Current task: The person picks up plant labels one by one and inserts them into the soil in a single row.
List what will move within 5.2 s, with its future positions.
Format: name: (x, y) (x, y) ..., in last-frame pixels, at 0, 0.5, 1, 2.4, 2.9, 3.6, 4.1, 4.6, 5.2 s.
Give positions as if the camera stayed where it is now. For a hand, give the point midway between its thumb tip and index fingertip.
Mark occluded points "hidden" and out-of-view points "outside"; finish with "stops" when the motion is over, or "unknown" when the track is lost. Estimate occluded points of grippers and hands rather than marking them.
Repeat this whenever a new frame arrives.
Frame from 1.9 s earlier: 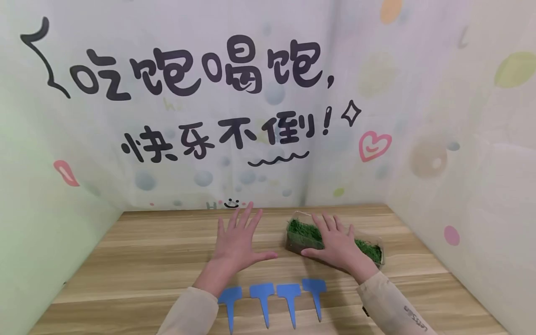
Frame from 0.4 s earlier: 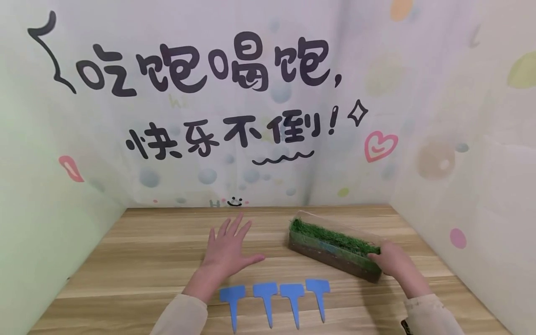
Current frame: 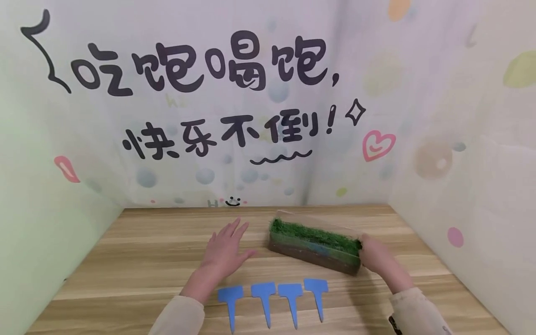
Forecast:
clear planter box with grass and soil: (316, 245) (283, 248) (273, 250) stops
blue T-shaped plant label: (317, 292) (317, 292) (317, 292) (317, 292) (317, 292) (318, 291) (307, 290) (303, 261) (308, 225)
left hand: (252, 236) (240, 237) (230, 243) (307, 278) (314, 282) (314, 281) (310, 274) (301, 248) (302, 218)
right hand: (362, 244) (327, 236) (314, 236) (311, 234) unknown

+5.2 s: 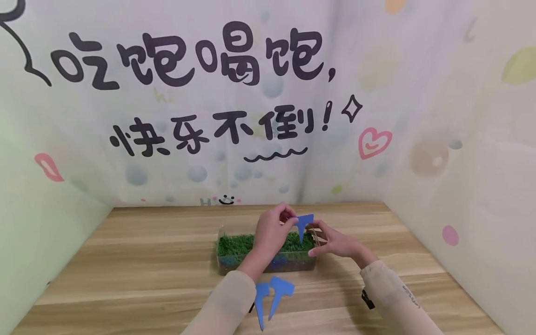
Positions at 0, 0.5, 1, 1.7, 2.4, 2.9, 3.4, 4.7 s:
left hand: (297, 218) (302, 223) (302, 225) (302, 230) (295, 228) (286, 232) (285, 238) (287, 280)

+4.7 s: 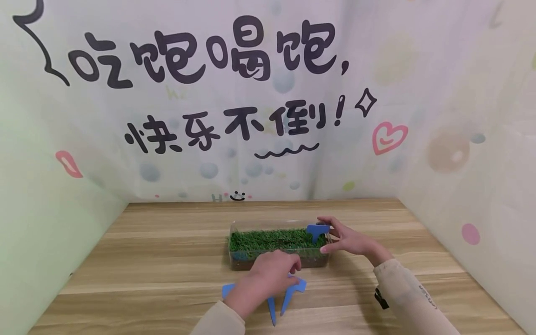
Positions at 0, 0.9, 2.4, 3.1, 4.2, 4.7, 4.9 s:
blue T-shaped plant label: (292, 289) (297, 292) (289, 228) (294, 228) (295, 233) stops
left hand: (298, 278) (286, 293) (290, 232) stops

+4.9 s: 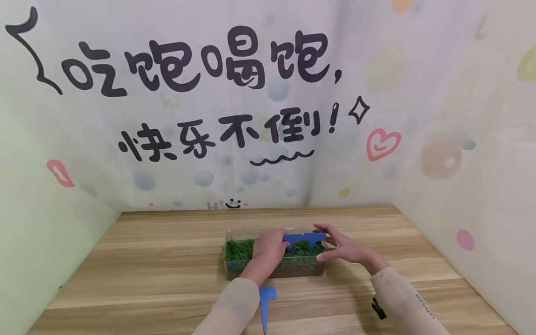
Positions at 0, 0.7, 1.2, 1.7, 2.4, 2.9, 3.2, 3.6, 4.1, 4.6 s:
blue T-shaped plant label: (265, 301) (265, 301) (265, 301) (265, 301) (265, 301) (267, 300) (272, 298) (277, 298) (274, 288) (269, 252)
left hand: (289, 240) (289, 240) (286, 235) (283, 252) (275, 276) (265, 307) (262, 304) (269, 307) (272, 293) (269, 251)

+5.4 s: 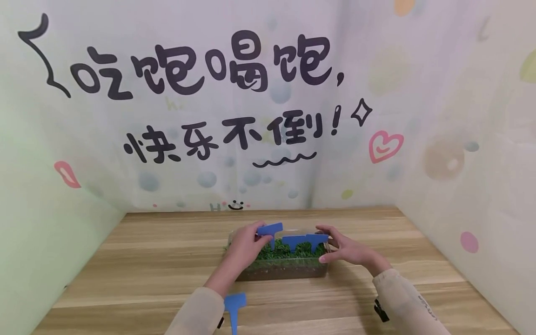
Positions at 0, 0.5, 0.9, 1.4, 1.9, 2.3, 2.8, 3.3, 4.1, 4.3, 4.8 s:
blue T-shaped plant label: (271, 233) (270, 237) (271, 239) (270, 241) stops
left hand: (272, 235) (270, 240) (270, 240) (269, 244) (269, 244) (268, 245) (266, 243) (261, 240) (247, 262) (245, 270) (239, 287)

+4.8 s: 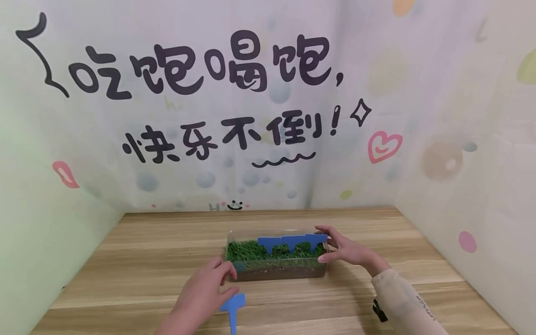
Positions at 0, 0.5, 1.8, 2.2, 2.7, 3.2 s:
blue T-shaped plant label: (233, 308) (234, 308) (238, 299) (236, 255) (241, 231) hidden
left hand: (238, 287) (231, 315) (235, 305) (237, 263) (243, 234) unknown

